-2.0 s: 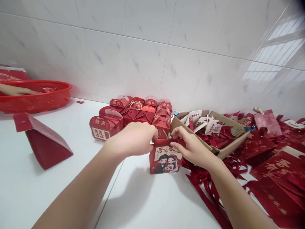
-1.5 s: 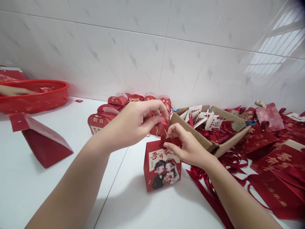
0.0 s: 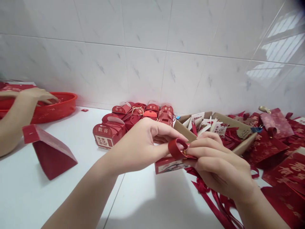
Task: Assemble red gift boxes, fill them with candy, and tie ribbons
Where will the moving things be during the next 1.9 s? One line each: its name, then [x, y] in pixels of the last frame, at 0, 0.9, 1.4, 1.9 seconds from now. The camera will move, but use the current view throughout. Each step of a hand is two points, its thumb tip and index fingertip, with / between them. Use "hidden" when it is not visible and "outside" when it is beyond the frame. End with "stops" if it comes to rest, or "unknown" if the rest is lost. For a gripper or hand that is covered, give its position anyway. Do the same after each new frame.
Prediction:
red gift box with cartoon wedding couple: [174, 163] [176, 157] [182, 153] [179, 157]
short red handle strap: [176, 148] [182, 139] [181, 144] [180, 139]
left hand: [180, 146]/[192, 146] [176, 141]/[187, 141] [171, 139]/[184, 144] [168, 140]/[175, 131]
right hand: [193, 159]/[194, 173] [188, 143]/[188, 137] [192, 141]/[184, 136] [190, 140]/[181, 135]

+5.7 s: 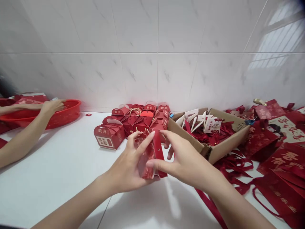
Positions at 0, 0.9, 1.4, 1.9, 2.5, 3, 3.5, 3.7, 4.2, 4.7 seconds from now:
red floral gift box with gold characters: [152, 155] [146, 152] [143, 157] [139, 157] [133, 158] [126, 149] [122, 150] [122, 150] [134, 152] [132, 156]
left hand: [156, 174]/[153, 133] [146, 175]/[142, 148] [144, 175]/[141, 151] [143, 174]/[142, 156] [139, 172]/[149, 154] [135, 171]/[137, 144] [135, 165]/[137, 138] [135, 166]/[137, 138] [149, 168]/[153, 152] [155, 183]/[164, 180]
right hand: [152, 158]/[155, 140] [172, 162]/[158, 130] [170, 170]/[160, 133] [173, 166]/[160, 129] [170, 163]/[164, 126] unknown

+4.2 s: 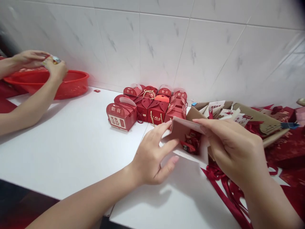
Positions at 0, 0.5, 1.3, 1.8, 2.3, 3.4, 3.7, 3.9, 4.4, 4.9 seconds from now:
red floral gift box with gold characters: [189, 141] [191, 152] [190, 151] [190, 152] [182, 144] [181, 149] [178, 147] [173, 145] [176, 150] [180, 153]
left hand: [174, 158]/[181, 141] [183, 175]/[192, 174] [175, 163]/[189, 166] [178, 165]/[179, 176] [167, 157]/[178, 169] [171, 147]/[168, 120] [167, 138]/[166, 125] [164, 134]/[162, 129] [165, 137]/[169, 135] [166, 142]/[167, 141]
right hand: [210, 132]/[196, 123] [207, 130]/[200, 130] [201, 131]/[207, 118] [206, 143]/[209, 142] [200, 145]/[201, 146] [187, 126]/[187, 132] [198, 118]/[189, 117] [189, 136]/[185, 119] [194, 135]/[184, 133] [196, 145]/[187, 133]

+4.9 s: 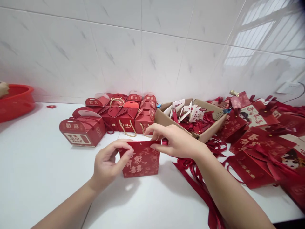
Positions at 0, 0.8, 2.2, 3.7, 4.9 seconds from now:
red floral gift box with gold characters: [141, 158] [139, 160] [140, 160] [140, 160] [152, 150]
left hand: [129, 152]/[129, 151] [135, 145]/[131, 145] [135, 146]/[131, 147] [136, 145]/[132, 148] [162, 133]/[168, 132]
right hand: [155, 147]/[144, 138] [152, 149]/[144, 147] [188, 109]/[182, 110] [184, 118]/[185, 116] [181, 130]/[169, 141]

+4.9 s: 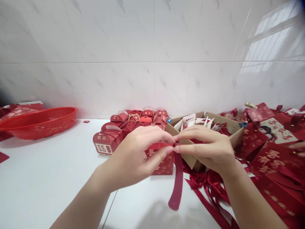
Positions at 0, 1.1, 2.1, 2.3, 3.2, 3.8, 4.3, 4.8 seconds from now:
short red handle strap: [178, 178] [165, 178] [168, 169] [163, 170] [162, 169] hidden hidden hidden
left hand: [169, 145]/[174, 145] [165, 144]/[171, 147] [163, 143]/[169, 145] [166, 142]/[171, 141] [170, 145]/[172, 147] [152, 149]/[156, 145] [152, 144]/[153, 147] [152, 149]/[154, 146]
right hand: [184, 144]/[175, 153] [174, 152]/[167, 152] [179, 143]/[170, 151] [177, 143]/[170, 147] [174, 151]/[178, 152] [170, 152]/[170, 154] [170, 153]/[167, 156] [165, 151]/[164, 153]

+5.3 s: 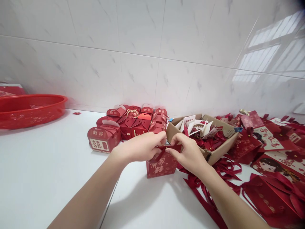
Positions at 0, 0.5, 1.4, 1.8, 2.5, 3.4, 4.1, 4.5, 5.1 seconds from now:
red floral gift box with gold characters: [161, 162] [162, 167] [164, 163] [167, 160] [168, 157] [176, 151] [177, 152] [173, 157] [171, 159]
short red handle strap: [162, 148] [162, 145] [163, 139] [164, 140] [167, 144] [169, 151] [169, 150] [167, 148] [168, 141]
left hand: [157, 149]/[160, 148] [158, 154]/[162, 152] [157, 135]/[163, 134] [157, 134]/[168, 140] [171, 144]/[180, 142] [163, 144]/[174, 147] [163, 141]/[174, 147] [159, 145]/[172, 146] [162, 145]/[173, 142]
right hand: [169, 149]/[171, 147] [169, 151]/[166, 152] [169, 149]/[168, 151] [173, 148]/[171, 149] [179, 147]/[174, 149] [179, 146]/[175, 142] [178, 147]/[176, 145] [177, 147]/[178, 151] [175, 147]/[180, 152]

